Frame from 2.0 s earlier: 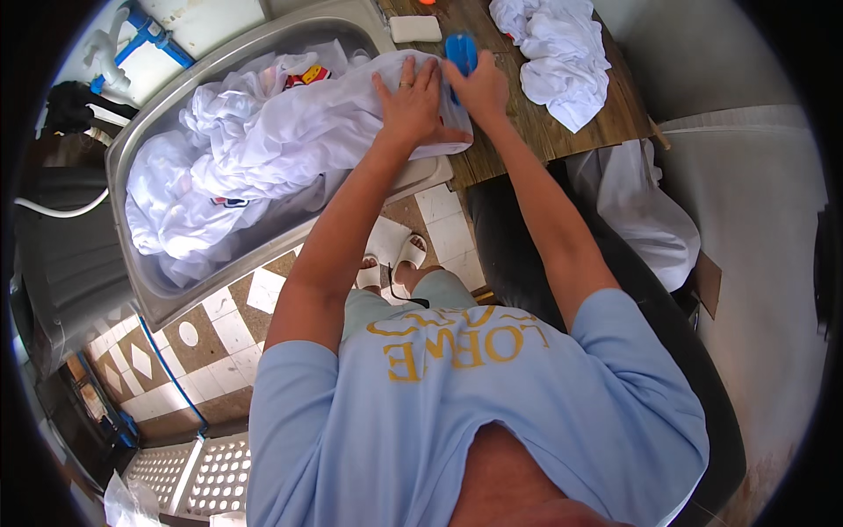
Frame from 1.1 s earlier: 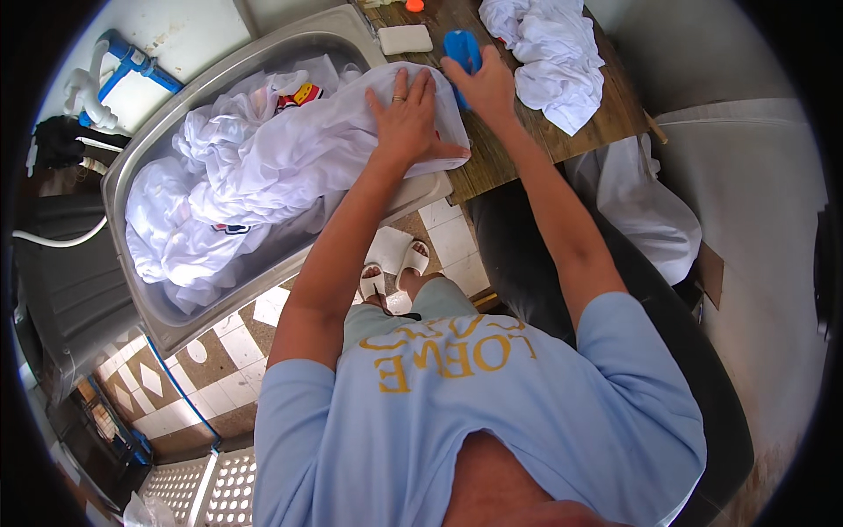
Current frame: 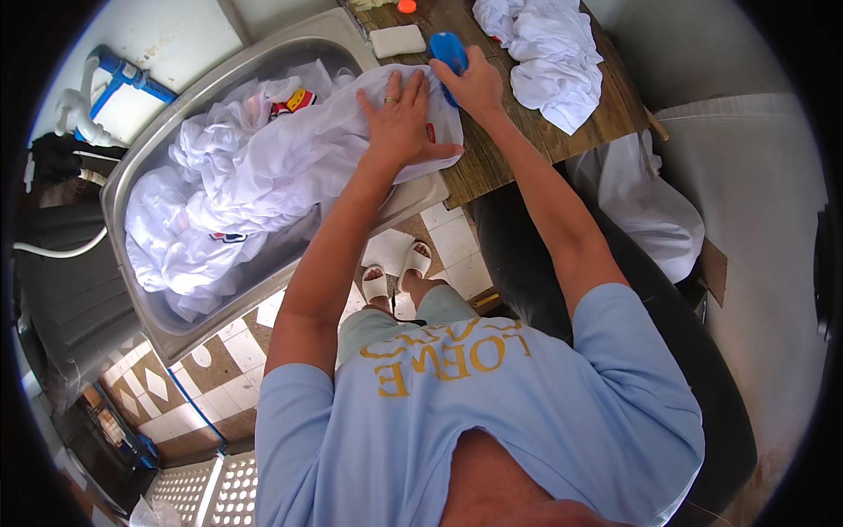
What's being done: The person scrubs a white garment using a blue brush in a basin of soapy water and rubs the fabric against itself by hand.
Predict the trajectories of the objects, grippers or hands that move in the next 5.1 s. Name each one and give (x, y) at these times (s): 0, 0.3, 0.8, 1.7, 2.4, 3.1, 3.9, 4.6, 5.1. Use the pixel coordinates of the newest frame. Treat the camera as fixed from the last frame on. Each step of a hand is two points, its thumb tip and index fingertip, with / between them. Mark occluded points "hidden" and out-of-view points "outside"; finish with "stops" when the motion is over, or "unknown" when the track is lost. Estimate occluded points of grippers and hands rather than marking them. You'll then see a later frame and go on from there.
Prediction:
blue scrub brush: (449, 58) (504, 75) (510, 86) (477, 66) (299, 88) (295, 87) (300, 76) (360, 124) (359, 111)
white garment with red label: (316, 152) (325, 147) (347, 140) (288, 171) (266, 183) (268, 184) (268, 177) (263, 183) (262, 184)
left hand: (451, 148)/(426, 81) (433, 88)/(437, 66) (409, 61)/(403, 48) (344, 115)/(356, 119) (283, 98)/(303, 99) (286, 100)/(305, 97) (296, 99)/(315, 101) (279, 99)/(300, 93) (299, 102)/(308, 101)
right hand: (432, 66)/(464, 62) (485, 83)/(517, 66) (436, 105)/(438, 98) (465, 79)/(481, 65) (286, 95)/(313, 87) (283, 89)/(312, 80) (289, 86)/(319, 76) (344, 117)/(360, 120) (347, 97)/(364, 107)

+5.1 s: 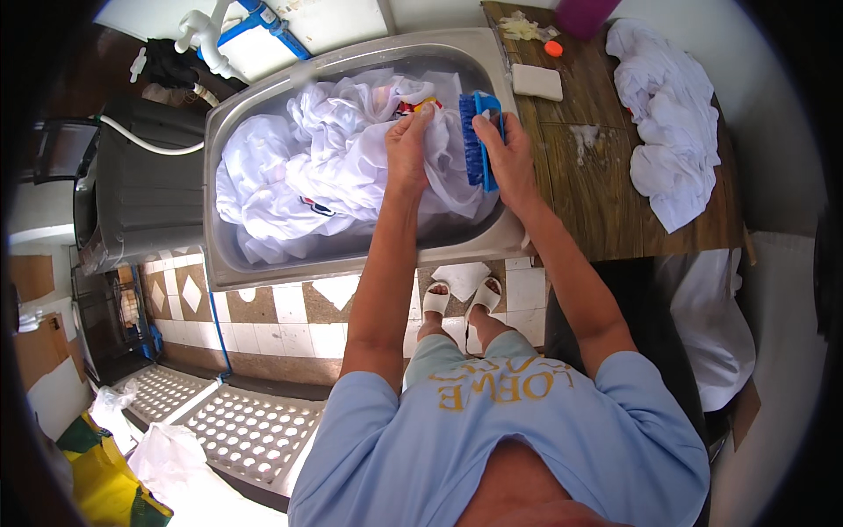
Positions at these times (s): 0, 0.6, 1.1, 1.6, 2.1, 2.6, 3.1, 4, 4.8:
blue scrub brush: (482, 140) (465, 156) (442, 107) (442, 114) (424, 153) (433, 136) (437, 106) (424, 126) (461, 175)
white garment with red label: (369, 171) (368, 169) (370, 162) (359, 157) (349, 159) (352, 162) (359, 162) stops
left hand: (428, 108)/(436, 110) (428, 143)/(434, 162) (422, 120)/(436, 127) (426, 109)/(431, 124) (414, 111)/(426, 121) (417, 113)/(429, 120) (420, 110)/(434, 116) (411, 112)/(424, 117) (415, 107)/(435, 109)
right hand: (476, 121)/(488, 136) (457, 137)/(471, 151) (430, 93)/(449, 107) (430, 101)/(456, 118) (412, 136)/(440, 146) (417, 133)/(446, 142) (424, 101)/(453, 108) (410, 127)/(439, 128) (457, 157)/(470, 174)

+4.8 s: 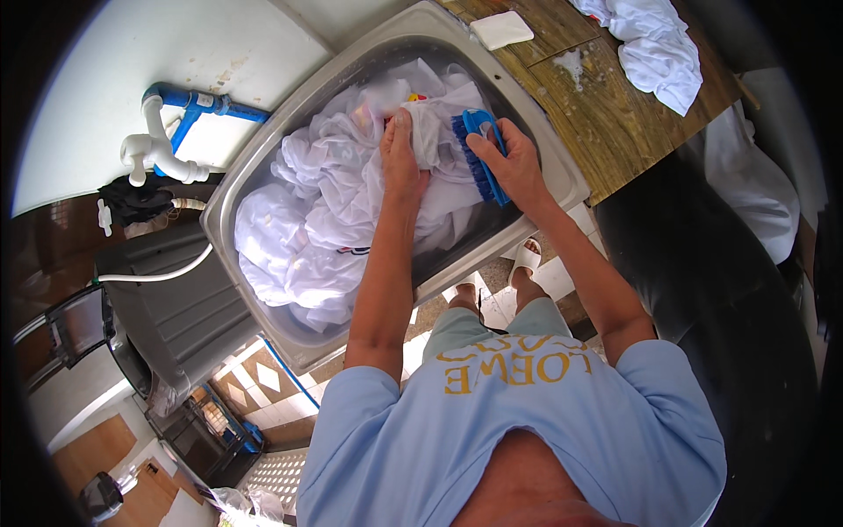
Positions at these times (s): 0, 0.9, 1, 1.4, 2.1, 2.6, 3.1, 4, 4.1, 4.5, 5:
blue scrub brush: (483, 155) (479, 156) (470, 158) (444, 154) (424, 105) (424, 144) (457, 149) (582, 59) stops
white garment with red label: (371, 187) (367, 192) (367, 192) (369, 196) (375, 193) (369, 198) (371, 194) (432, 160) (434, 158) (426, 152) (422, 176)
left hand: (401, 111)/(420, 104) (406, 109)/(422, 106) (407, 111)/(425, 110) (404, 119)/(420, 115) (406, 114)/(425, 111) (393, 122)/(410, 119) (401, 112)/(415, 111) (427, 87)/(436, 87) (423, 83)/(432, 83) (403, 71)/(410, 83) (431, 108)/(421, 106)
right hand: (471, 140)/(490, 150) (467, 145)/(488, 153) (454, 148)/(479, 151) (426, 150)/(454, 148) (408, 100)/(439, 99) (409, 144)/(439, 137) (440, 144)/(464, 138) (487, 79)/(474, 71) (488, 79)/(476, 70) (482, 72)/(472, 76) (455, 104)/(462, 100)

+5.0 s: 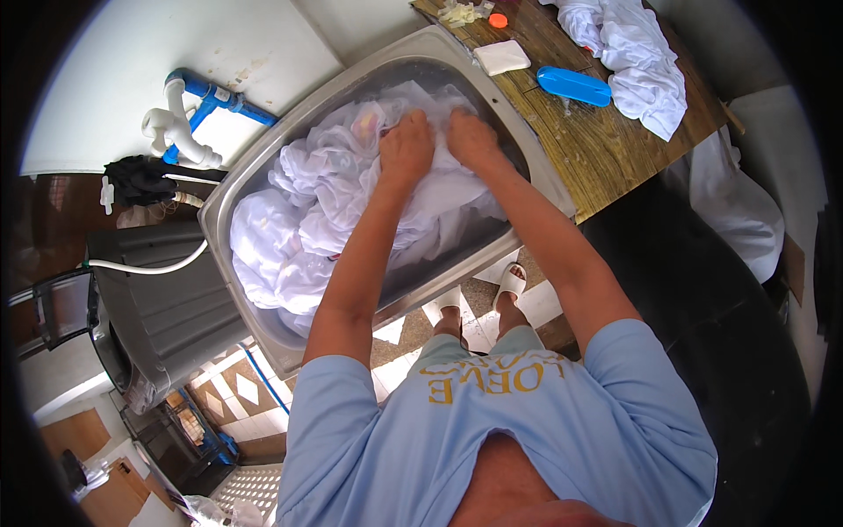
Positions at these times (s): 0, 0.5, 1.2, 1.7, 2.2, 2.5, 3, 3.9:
white garment with red label: (415, 191) (404, 188) (407, 191) (395, 185) (405, 191) (403, 179) (408, 178) (428, 179)
left hand: (428, 125)/(419, 124) (427, 93)/(428, 111) (431, 88)/(429, 99) (445, 94)/(444, 102) (435, 90)/(425, 102) (426, 97)/(430, 105) (404, 99)/(408, 98) (475, 81)/(475, 73)
right hand: (451, 124)/(458, 121) (446, 92)/(431, 99) (436, 82)/(417, 98) (455, 86)/(435, 99) (451, 77)/(442, 99) (468, 60)/(454, 83) (451, 77)/(444, 84) (492, 82)/(453, 67)

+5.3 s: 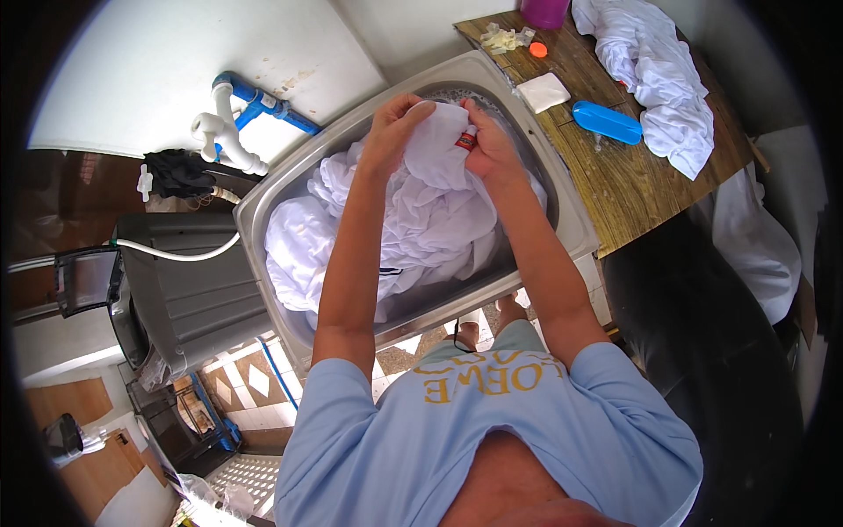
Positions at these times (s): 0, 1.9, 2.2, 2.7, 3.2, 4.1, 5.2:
white garment with red label: (421, 204) (446, 228) (443, 236) (426, 221) (427, 227) (426, 216) (419, 231)
left hand: (431, 106)/(431, 112) (480, 132)/(475, 136) (485, 138)/(479, 145) (433, 109)/(422, 127) (446, 126)/(440, 128) (478, 129)/(472, 134) (427, 114)/(424, 127)
right hand: (469, 102)/(459, 103) (487, 121)/(474, 113) (470, 123)/(449, 125) (456, 118)/(441, 130) (453, 124)/(435, 129) (471, 119)/(452, 122) (428, 118)/(410, 125)

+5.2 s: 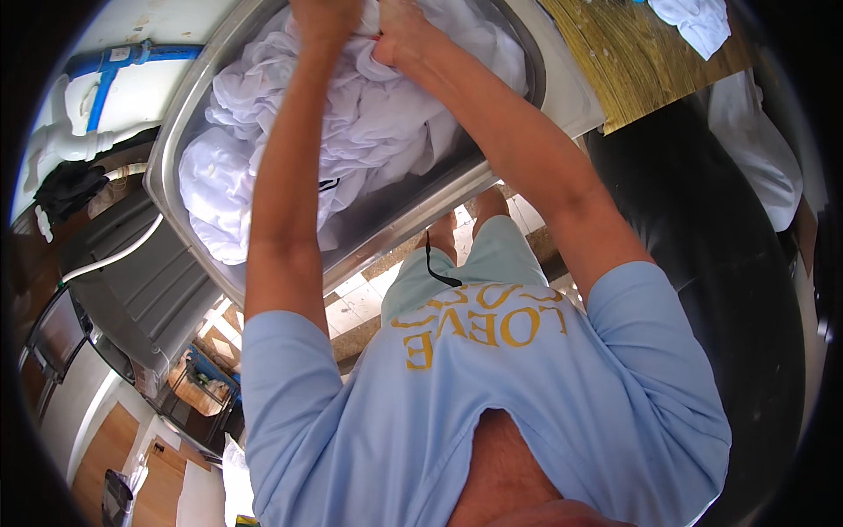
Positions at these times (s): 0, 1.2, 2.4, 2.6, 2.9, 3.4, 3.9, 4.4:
white garment with red label: (369, 116) (365, 112) (366, 41) (399, 58) (406, 92) (396, 76) (364, 87) (398, 98)

